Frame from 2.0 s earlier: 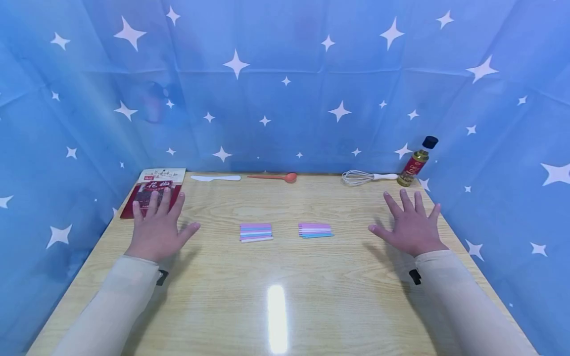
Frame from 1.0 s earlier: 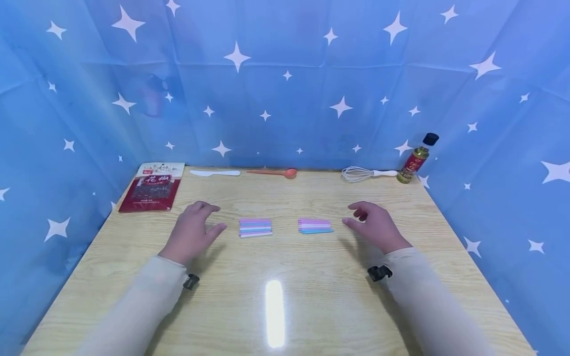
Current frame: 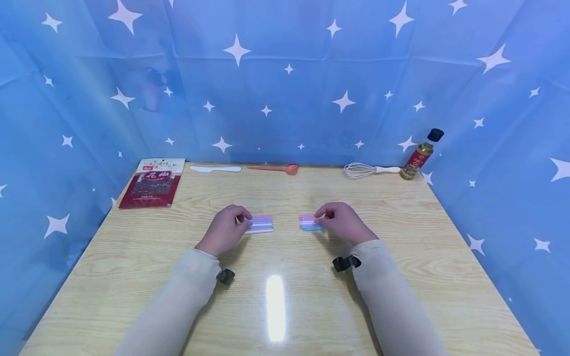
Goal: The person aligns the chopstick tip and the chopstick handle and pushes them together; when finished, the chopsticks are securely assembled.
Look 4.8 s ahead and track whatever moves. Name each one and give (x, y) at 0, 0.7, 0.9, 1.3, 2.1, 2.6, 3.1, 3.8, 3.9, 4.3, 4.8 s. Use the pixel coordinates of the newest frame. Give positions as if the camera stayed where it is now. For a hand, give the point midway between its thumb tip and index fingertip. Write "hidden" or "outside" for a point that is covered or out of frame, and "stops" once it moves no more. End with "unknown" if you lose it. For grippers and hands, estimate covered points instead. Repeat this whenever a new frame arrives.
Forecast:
white chopstick handle: (257, 231) (257, 231) (257, 231) (257, 231) (258, 231) (257, 232) (262, 225) (266, 221) (266, 222) (267, 224) (265, 219)
white chopstick tip: (312, 223) (312, 223) (312, 223) (312, 223) (311, 222) (312, 223) (303, 219) (298, 218) stops
left hand: (257, 222) (256, 231) (257, 233) (257, 233) (254, 234) (253, 236) (259, 229) (261, 226) stops
right hand: (322, 220) (324, 226) (325, 226) (325, 226) (326, 225) (327, 225) (317, 222) (308, 219) stops

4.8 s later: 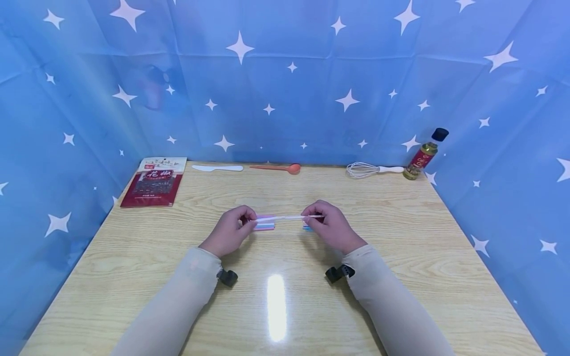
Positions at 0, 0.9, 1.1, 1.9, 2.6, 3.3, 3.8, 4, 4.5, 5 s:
white chopstick handle: (267, 219) (269, 220) (268, 220) (266, 216) (267, 218) (263, 214) (237, 199) (232, 200) (227, 203) (226, 208)
white chopstick tip: (301, 217) (301, 217) (301, 217) (299, 215) (298, 217) (297, 214) (265, 192) (259, 194) (250, 195) (250, 197)
left hand: (263, 223) (264, 223) (264, 223) (264, 218) (265, 220) (259, 216) (232, 204) (226, 204) (220, 206) (220, 206)
right hand: (310, 218) (310, 217) (310, 217) (309, 215) (309, 217) (311, 213) (324, 211) (327, 216) (328, 218) (330, 220)

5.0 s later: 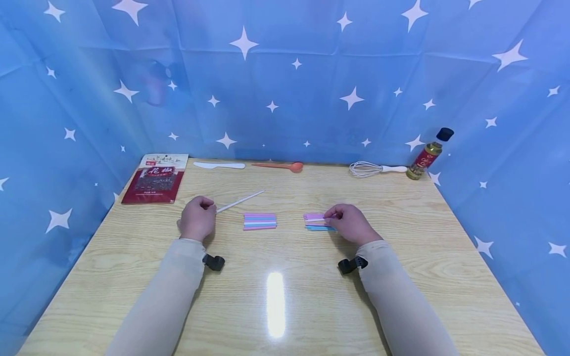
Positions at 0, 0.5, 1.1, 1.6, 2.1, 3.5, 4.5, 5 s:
white chopstick tip: (315, 221) (315, 221) (315, 221) (316, 222) (317, 222) (316, 223) (300, 215) (302, 218)
blue chopstick handle: (260, 225) (260, 225) (260, 225) (260, 225) (260, 225) (272, 227) stops
left hand: (222, 204) (251, 219) (254, 223) (254, 224) (253, 224) (252, 226) (260, 218) (262, 223)
right hand: (332, 220) (333, 221) (331, 223) (331, 222) (331, 223) (332, 225) (312, 217) (313, 219)

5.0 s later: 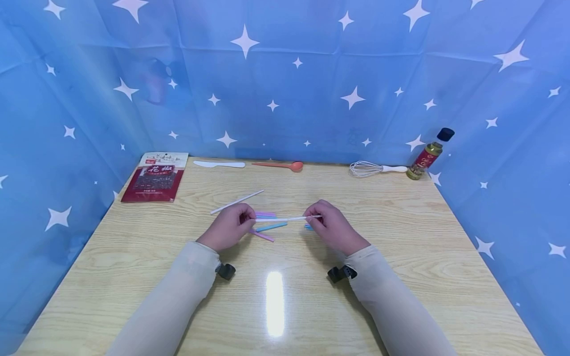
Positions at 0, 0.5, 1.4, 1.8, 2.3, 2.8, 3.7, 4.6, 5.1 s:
white chopstick handle: (269, 221) (270, 220) (269, 216) (269, 217) (269, 215) (234, 198) (226, 203) stops
white chopstick tip: (302, 218) (302, 218) (302, 215) (302, 217) (302, 215) (263, 189) (251, 192) stops
left hand: (262, 222) (261, 221) (265, 217) (265, 219) (263, 217) (229, 201) (219, 205) (252, 229) (252, 233)
right hand: (313, 219) (313, 219) (311, 216) (312, 219) (312, 216) (318, 211) (318, 213) (330, 228) (331, 230)

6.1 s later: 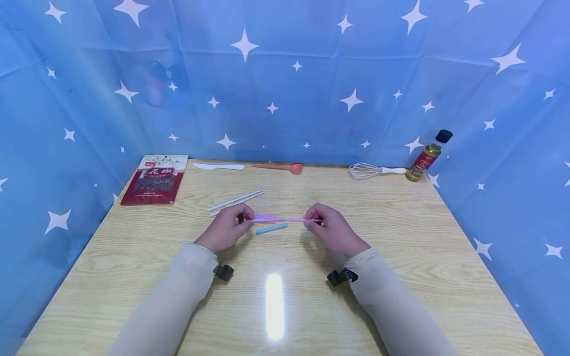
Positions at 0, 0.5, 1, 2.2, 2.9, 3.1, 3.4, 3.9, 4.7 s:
pink chopstick handle: (267, 221) (268, 225) (269, 227) (270, 219) (230, 196) (223, 195) (219, 197) stops
pink chopstick tip: (301, 221) (302, 224) (302, 226) (301, 219) (258, 190) (250, 187) (245, 191) stops
left hand: (261, 221) (262, 225) (262, 227) (264, 221) (225, 200) (215, 199) (210, 201) (213, 203) (218, 205)
right hand: (312, 222) (311, 225) (311, 227) (311, 220) (318, 212) stops

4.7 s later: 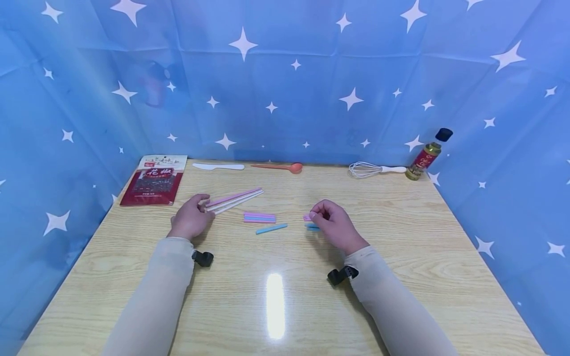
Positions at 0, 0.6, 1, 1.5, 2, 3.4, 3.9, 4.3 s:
pink chopstick tip: hidden (314, 220) (314, 220) (314, 220) (314, 220) (316, 224) (313, 219) (300, 216)
left hand: (218, 205) (219, 211) (227, 208) (254, 221) (254, 224) (247, 226) (252, 223) (258, 220)
right hand: (318, 214) (326, 213) (330, 219) (329, 221) (330, 222) (333, 228) (326, 221) (314, 217)

